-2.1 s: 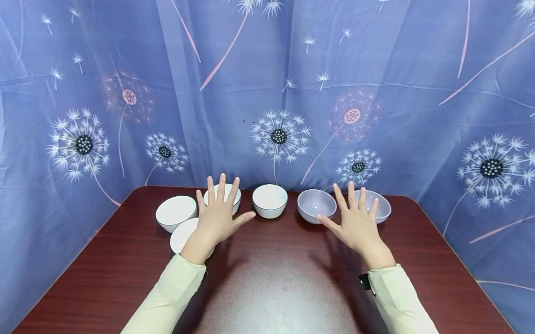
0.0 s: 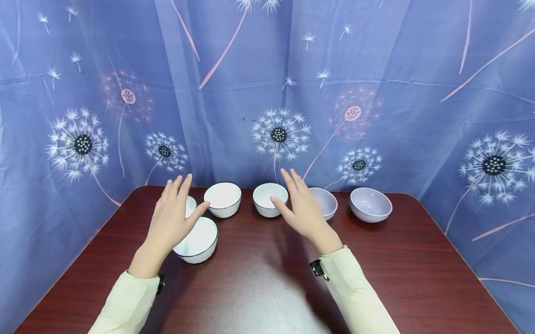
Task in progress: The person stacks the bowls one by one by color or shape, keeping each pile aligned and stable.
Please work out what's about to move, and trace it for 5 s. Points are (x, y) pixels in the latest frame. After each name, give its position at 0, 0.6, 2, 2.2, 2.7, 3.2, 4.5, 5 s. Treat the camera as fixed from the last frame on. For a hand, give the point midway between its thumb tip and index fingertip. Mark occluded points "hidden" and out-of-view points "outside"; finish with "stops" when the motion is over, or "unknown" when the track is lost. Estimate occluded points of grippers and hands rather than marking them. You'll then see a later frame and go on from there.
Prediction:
left hand: (201, 190) (179, 202) (177, 234) (177, 236) (178, 240) stops
right hand: (279, 184) (257, 181) (240, 197) (239, 198) (240, 196) stops

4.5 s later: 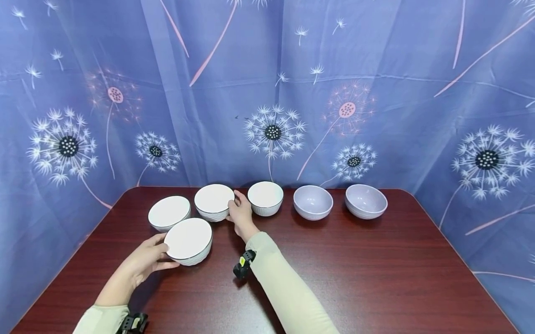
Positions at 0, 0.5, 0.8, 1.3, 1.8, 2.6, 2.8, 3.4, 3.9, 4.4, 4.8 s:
white bowl with dark rim: (215, 202) (216, 201) (216, 199) (220, 200) (229, 205) (243, 219) (245, 224) (247, 231) stops
right hand: (236, 196) (238, 195) (238, 192) (242, 191) (251, 196) (265, 209) (266, 215) (269, 221) stops

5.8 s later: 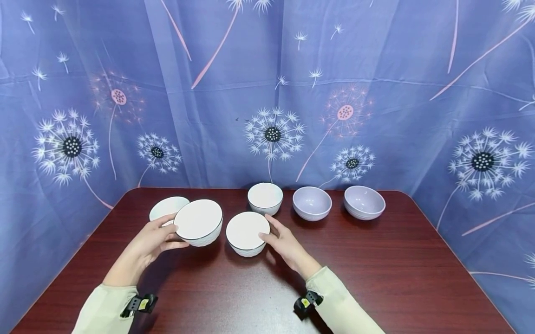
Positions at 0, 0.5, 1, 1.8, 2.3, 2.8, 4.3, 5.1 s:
white bowl with dark rim: (248, 234) (248, 234) (249, 235) (249, 242) (248, 246) stops
white bowl with dark rim: (198, 223) (209, 216) (225, 213) (243, 217) (247, 221) (250, 225) stops
left hand: (183, 221) (193, 213) (210, 210) (226, 211) (231, 212) (234, 215) (226, 215) (201, 208)

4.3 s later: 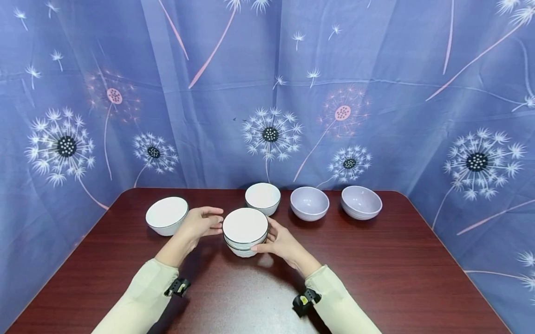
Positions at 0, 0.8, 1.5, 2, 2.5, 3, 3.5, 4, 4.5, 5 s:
white bowl with green rim: (167, 216) (167, 216) (167, 216) (167, 216) (167, 216) (168, 215) (170, 215) (173, 213) (177, 211) (187, 207)
left hand: (223, 216) (198, 208) (157, 199) (145, 206) (154, 217) (159, 220) (159, 221) (162, 219) (164, 217) (173, 211)

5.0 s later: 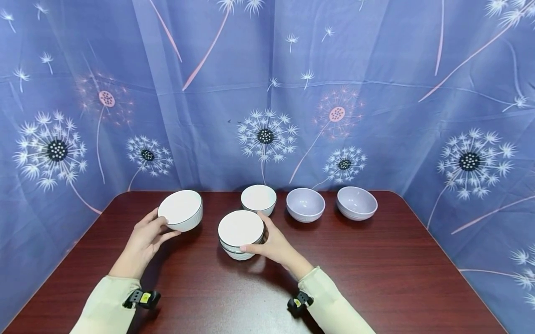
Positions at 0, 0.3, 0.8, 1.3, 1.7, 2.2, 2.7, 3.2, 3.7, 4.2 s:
white bowl with green rim: (181, 211) (189, 208) (199, 205) (214, 205) (225, 210) (236, 213) (240, 219) (243, 222) stops
left hand: (167, 215) (175, 211) (185, 206) (200, 204) (211, 207) (220, 212) (224, 214) stops

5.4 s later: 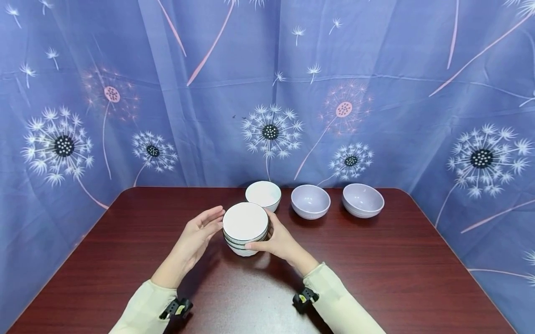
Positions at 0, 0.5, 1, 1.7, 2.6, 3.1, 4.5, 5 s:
left hand: (224, 217) (235, 216) (238, 221) stops
right hand: (257, 225) (256, 224) (257, 224) (272, 215) (278, 198) (277, 196) (280, 196) (279, 193)

